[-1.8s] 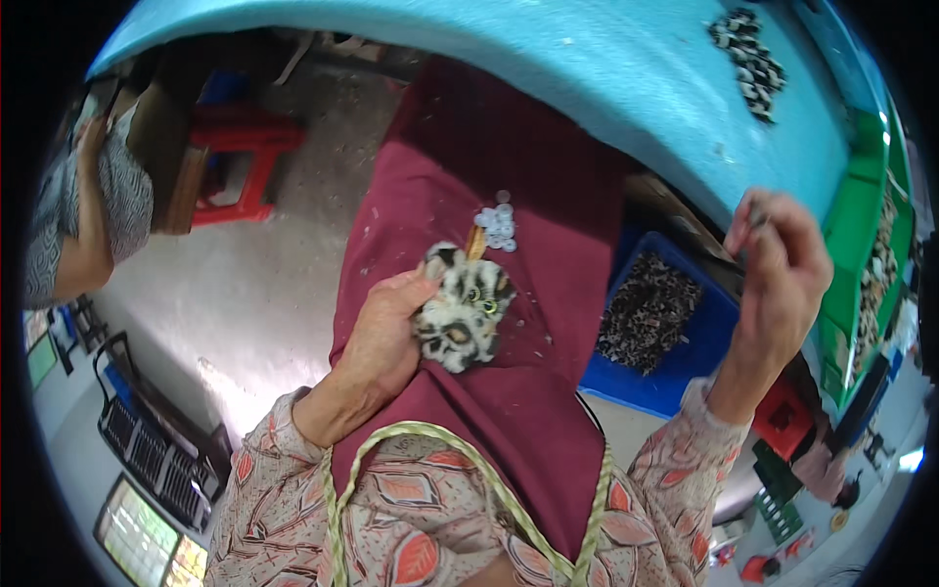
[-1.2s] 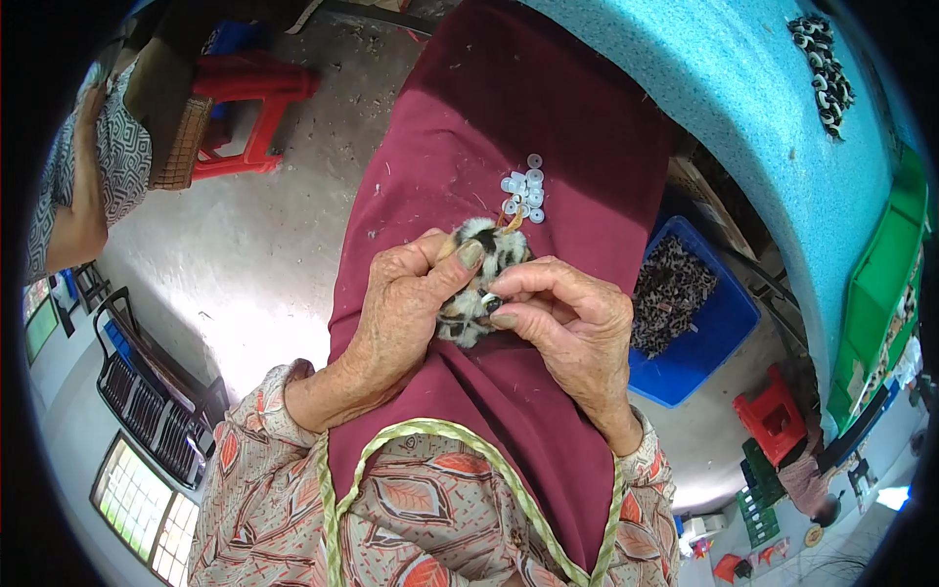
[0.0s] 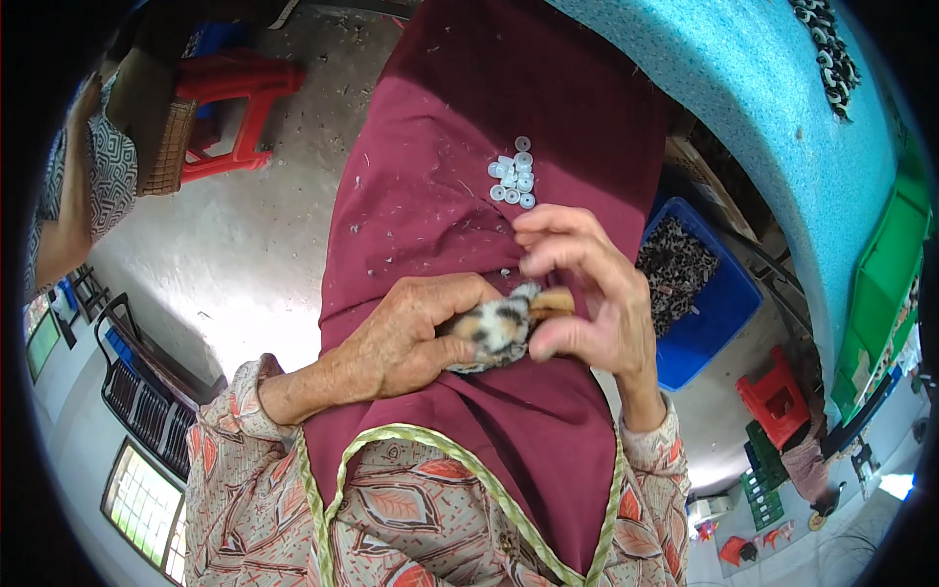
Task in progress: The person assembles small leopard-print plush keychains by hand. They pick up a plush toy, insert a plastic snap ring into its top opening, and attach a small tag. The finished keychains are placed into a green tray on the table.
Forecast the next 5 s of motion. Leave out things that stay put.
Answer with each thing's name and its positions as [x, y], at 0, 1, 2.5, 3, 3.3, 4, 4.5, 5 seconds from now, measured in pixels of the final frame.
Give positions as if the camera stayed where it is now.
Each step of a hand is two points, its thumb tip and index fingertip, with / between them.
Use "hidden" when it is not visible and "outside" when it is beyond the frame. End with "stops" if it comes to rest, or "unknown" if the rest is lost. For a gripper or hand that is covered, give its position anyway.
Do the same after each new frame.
leopard-print plush toy with orange loop: [491, 329] [450, 378] [466, 370] [465, 371] [465, 364] [458, 345] [466, 353] [463, 326]
left hand: [492, 351]/[494, 319] [433, 349]/[437, 344] [424, 360]/[442, 349] [431, 356]/[445, 349] [431, 345]/[442, 340] [457, 337]/[455, 288] [440, 334]/[463, 306] [460, 320]/[462, 293]
right hand: [514, 354]/[523, 272] [500, 388]/[482, 358] [467, 333]/[454, 321] [464, 336]/[454, 323] [464, 322]/[453, 317] [470, 323]/[467, 314] [468, 318]/[486, 318] [469, 358]/[483, 305]

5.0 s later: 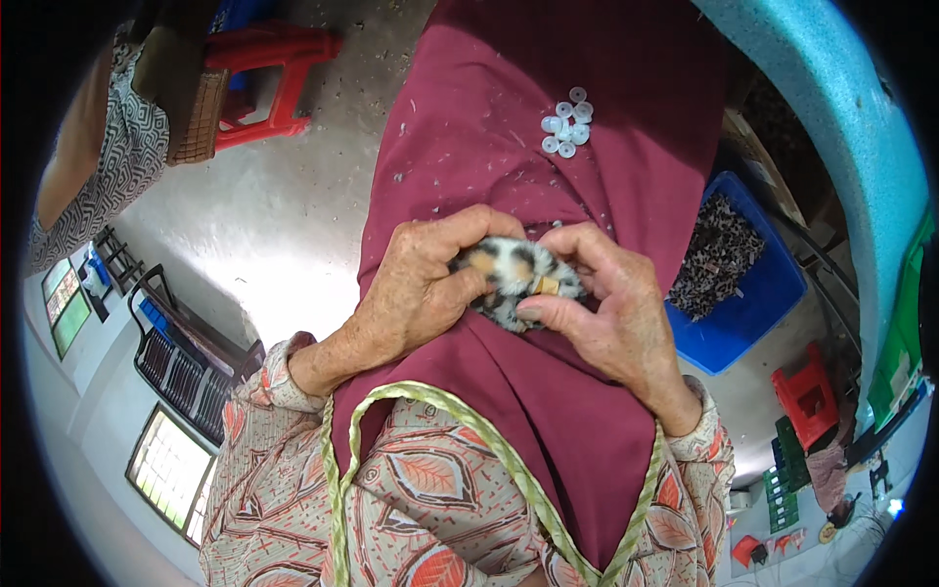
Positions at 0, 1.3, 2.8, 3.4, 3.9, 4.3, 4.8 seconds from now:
leopard-print plush toy with orange loop: hidden hidden hidden hidden [641, 101] [675, 92] [647, 109]
left hand: [514, 273]/[516, 244] [512, 283]/[548, 256] [594, 203]/[602, 202] [652, 177]/[649, 140] [681, 133]/[685, 58] [660, 54]/[689, 43] [645, 92]/[654, 65]
right hand: [521, 315]/[539, 258] [556, 229]/[556, 223] unknown

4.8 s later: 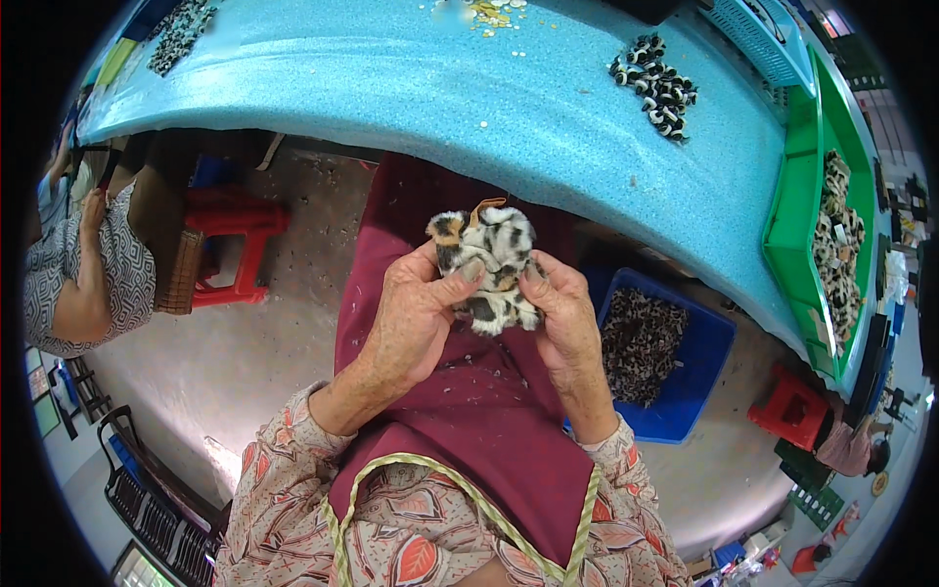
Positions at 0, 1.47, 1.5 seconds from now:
leopard-print plush toy with orange loop: [489, 269] [498, 315] [498, 317]
left hand: [478, 262]/[487, 238] [487, 266]/[503, 267] [486, 271]/[503, 272]

